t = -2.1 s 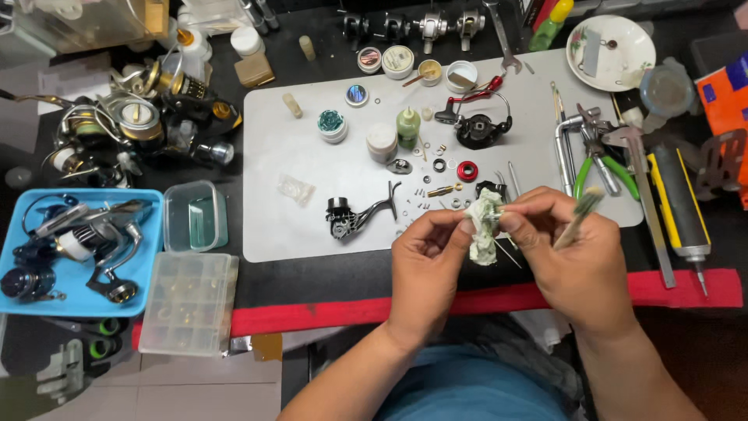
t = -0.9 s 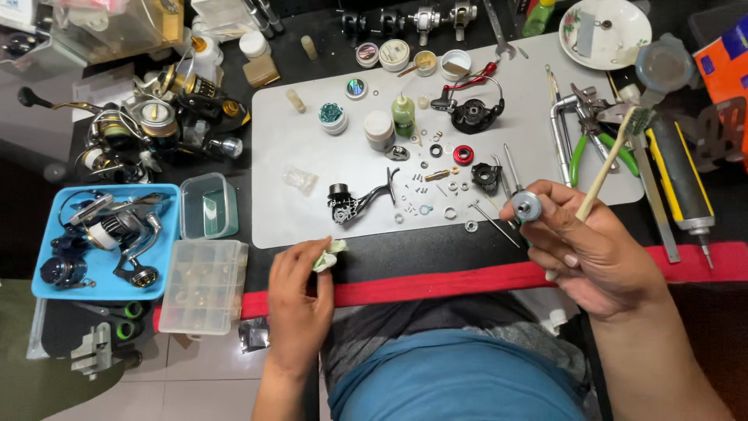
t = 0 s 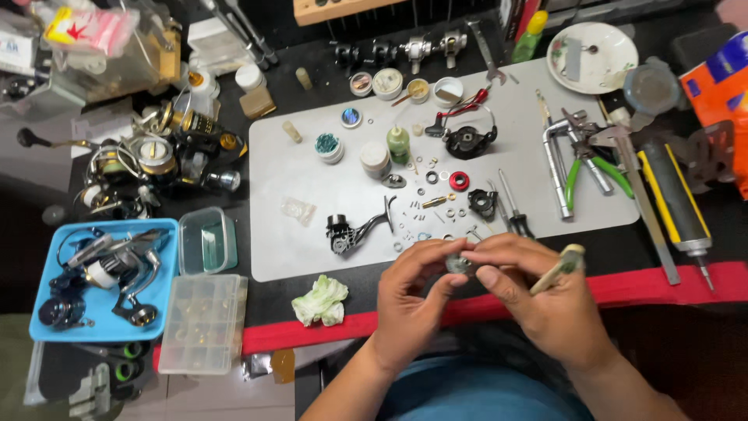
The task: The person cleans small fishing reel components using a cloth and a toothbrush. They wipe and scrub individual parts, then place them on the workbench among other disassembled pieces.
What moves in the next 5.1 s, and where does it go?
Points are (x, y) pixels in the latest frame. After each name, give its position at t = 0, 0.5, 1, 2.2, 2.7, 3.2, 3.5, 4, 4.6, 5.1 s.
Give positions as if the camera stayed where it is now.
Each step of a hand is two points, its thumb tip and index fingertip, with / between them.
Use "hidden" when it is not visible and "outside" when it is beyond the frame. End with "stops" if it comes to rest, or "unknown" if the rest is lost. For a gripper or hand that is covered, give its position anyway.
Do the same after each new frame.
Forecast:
wooden toothbrush: (554, 271) outside (656, 206) (397, 181) (391, 182) (536, 213) (545, 212) (528, 224) stops
round silver drive gear: (459, 264) (520, 272) (406, 279) (439, 271) (429, 266) (429, 266) (429, 266) (429, 266) hidden hidden
black reel side cover: (483, 203) (483, 203) (483, 203) (483, 203) (483, 203) (483, 203) (483, 203) (482, 203) (452, 281) (414, 276)
left hand: (462, 271)/(463, 246) (525, 288)/(508, 259) (410, 291)/(400, 270) (442, 276)/(439, 255) (412, 294)/(407, 281) (388, 258)/(385, 251) (395, 252)/(393, 244) (387, 271)/(390, 261) (441, 283)/(458, 263) (397, 282)/(419, 252)
right hand: (480, 273)/(466, 259) (687, 282)/(660, 254) (607, 233)/(593, 206) (446, 207)/(443, 200) (448, 208)/(444, 203) (573, 233)/(573, 220) (557, 239)/(560, 219) (480, 221)/(486, 188) (449, 302)/(449, 260) (502, 250)/(506, 240)

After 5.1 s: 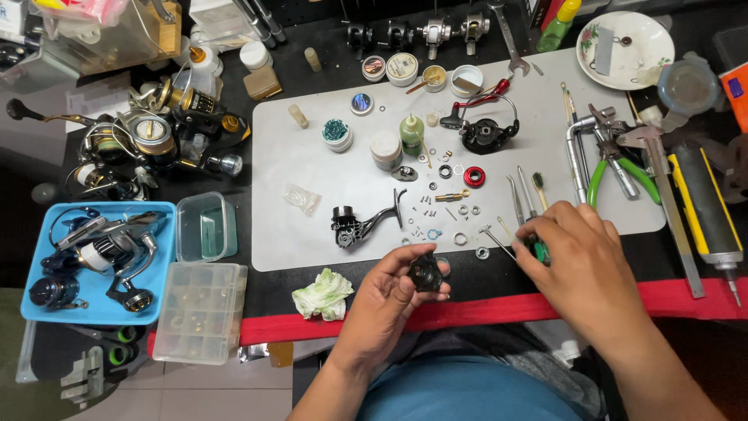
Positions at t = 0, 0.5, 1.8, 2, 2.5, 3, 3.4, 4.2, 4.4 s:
black reel side cover: (425, 274) (437, 271) (459, 290) (458, 288) (453, 286) (446, 285) (449, 282) (447, 286) (442, 273)
green-tipped cotton swab: (505, 228) (507, 225) hidden hidden (480, 301) (476, 284) (469, 283) (476, 288) (486, 272)
left hand: (410, 281)/(432, 249) (419, 272)/(449, 245) (456, 285)/(470, 267) (453, 292)/(466, 265) (447, 306)/(453, 265) (436, 300)/(447, 256) (448, 303)/(438, 261) (447, 299)/(449, 267) (439, 291)/(438, 256)
right hand: (518, 250)/(523, 239) (524, 243)/(522, 239) (488, 304)/(465, 274) (480, 302)/(465, 283) (462, 301)/(465, 296) (483, 288)/(480, 283) (477, 290)/(474, 277) (466, 290)/(462, 289) (492, 274)/(488, 279)

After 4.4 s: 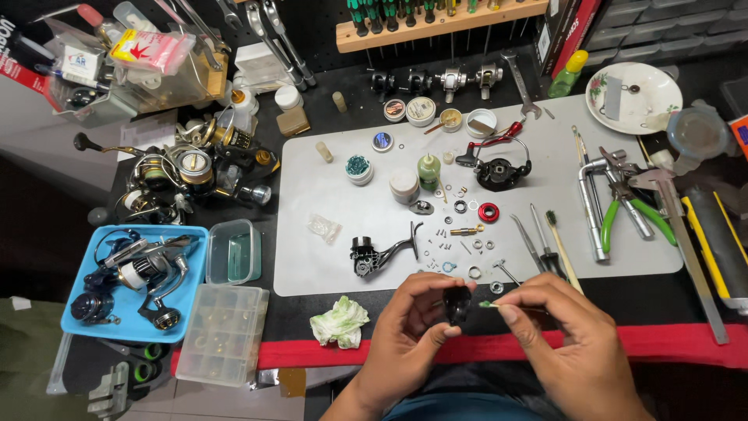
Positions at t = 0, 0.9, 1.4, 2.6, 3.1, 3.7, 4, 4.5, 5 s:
crumpled green-stained white cloth: (339, 323) (339, 323) (339, 323) (339, 323) (339, 322) (357, 320) (381, 306) (395, 307) (395, 307)
black reel side cover: (457, 304) (457, 303) (425, 296) (531, 254) (514, 225) stops
green-tipped cotton swab: (500, 305) (518, 267) (518, 270) (518, 281) stops
small silver bearing: (490, 244) (490, 244) (490, 244) (490, 244) (490, 244) (489, 244) (496, 249) (455, 296) (451, 278)
left hand: (454, 321)/(453, 288) (437, 302)/(477, 281) (410, 297)/(435, 273) (359, 328)/(376, 309) (336, 333)/(326, 305) (349, 319)/(354, 314) (385, 311)/(394, 291) (456, 303)/(453, 289) (448, 282)/(453, 272)
right hand: (506, 308)/(503, 312) (523, 281)/(524, 273) (523, 284)/(526, 279) (514, 269)/(514, 227) (512, 244)/(512, 213) (488, 251)/(495, 242) (500, 253)/(509, 246) (456, 305)/(461, 293) (532, 289)/(546, 291)

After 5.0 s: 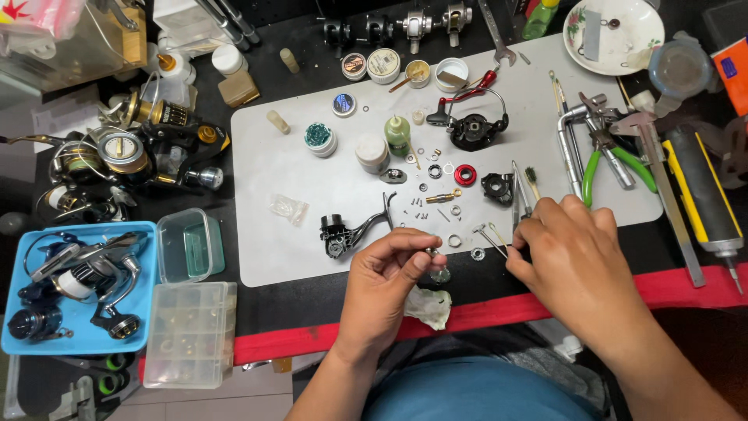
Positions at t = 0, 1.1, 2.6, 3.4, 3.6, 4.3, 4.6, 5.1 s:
green-tipped cotton swab: (499, 236) (527, 248) (513, 278) (558, 264) (555, 244) (511, 251) stops
small silver bearing: (431, 251) (483, 267) (484, 271) (483, 275) (481, 276) (462, 256) (480, 257) (505, 214)
left hand: (428, 255)/(433, 243) (478, 270)/(486, 254) (474, 274)/(479, 261) (476, 278)/(479, 248) (476, 281)/(477, 246) (465, 264)/(456, 232) (476, 272)/(467, 229) (416, 265)/(412, 255)
right hand: (516, 250)/(530, 250) (524, 253)/(534, 256) (496, 284)/(500, 274) (538, 270)/(554, 263) (545, 253)/(546, 248) (511, 261)/(514, 251) (494, 261)/(490, 258) (512, 219)/(516, 219)

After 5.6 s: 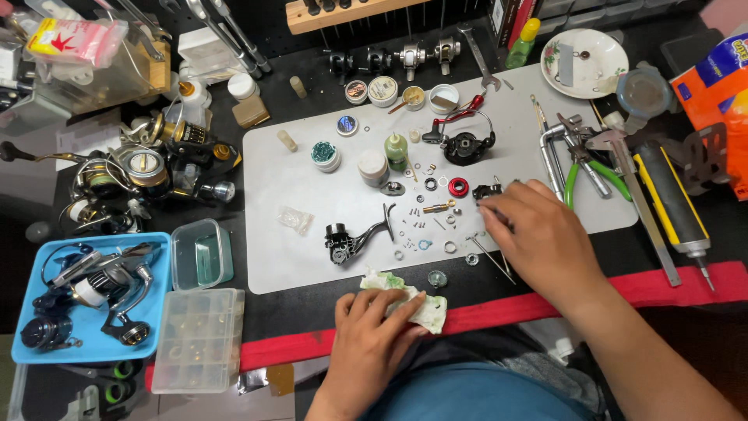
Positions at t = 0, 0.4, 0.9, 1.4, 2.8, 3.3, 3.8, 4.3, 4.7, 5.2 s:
crumpled green-stained white cloth: (409, 302) (473, 343) (512, 339) (519, 248) (552, 259) (511, 310) (479, 316) (445, 275) (469, 280) (467, 265)
wooden toothbrush: (520, 193) (520, 193) (520, 193) (520, 193) (520, 193) (520, 193) (520, 193) (556, 231) (552, 235) (576, 262)
left hand: (425, 328)/(422, 296) (455, 337)/(468, 336) (500, 314)/(497, 313) (358, 280)/(374, 258) (400, 288)/(412, 268) (478, 322)/(477, 284) (457, 299)/(457, 302) (416, 271)/(414, 271) (431, 267)/(447, 269) (427, 257)/(445, 243)
right hand: (484, 214)/(483, 207) (491, 362)/(483, 317) (498, 323)/(501, 308) (507, 244)/(498, 230) (549, 231)/(541, 221) (503, 297)/(514, 281) (487, 323)/(497, 307) (551, 253)/(555, 241) (553, 246)/(551, 236) (575, 274)/(557, 251)

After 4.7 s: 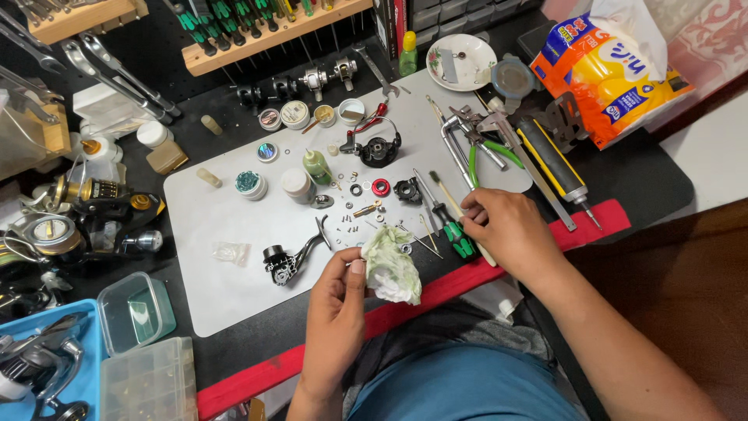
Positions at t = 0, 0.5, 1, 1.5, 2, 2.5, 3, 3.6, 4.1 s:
crumpled green-stained white cloth: (390, 264) (394, 252) (412, 254) (398, 283) (341, 284) (325, 295) (309, 314) (305, 305) (303, 313)
wooden toothbrush: (458, 210) (470, 225) (426, 261) (421, 279) (478, 230) (442, 201) stops
left hand: (359, 263)/(375, 261) (357, 256)/(372, 240) (402, 270)/(395, 248) (391, 281)/(384, 281) (330, 296)/(327, 293) (307, 301)/(313, 292) (298, 304)/(309, 324) (304, 293)/(322, 311) (286, 315)/(324, 323)
right hand: (468, 221)/(465, 213) (480, 238)/(463, 222) (446, 272)/(439, 266) (438, 290)/(427, 285) (480, 240)/(471, 212) (463, 211)/(460, 205) (401, 196)/(401, 197) (419, 268)/(422, 268) (387, 333)/(380, 328)

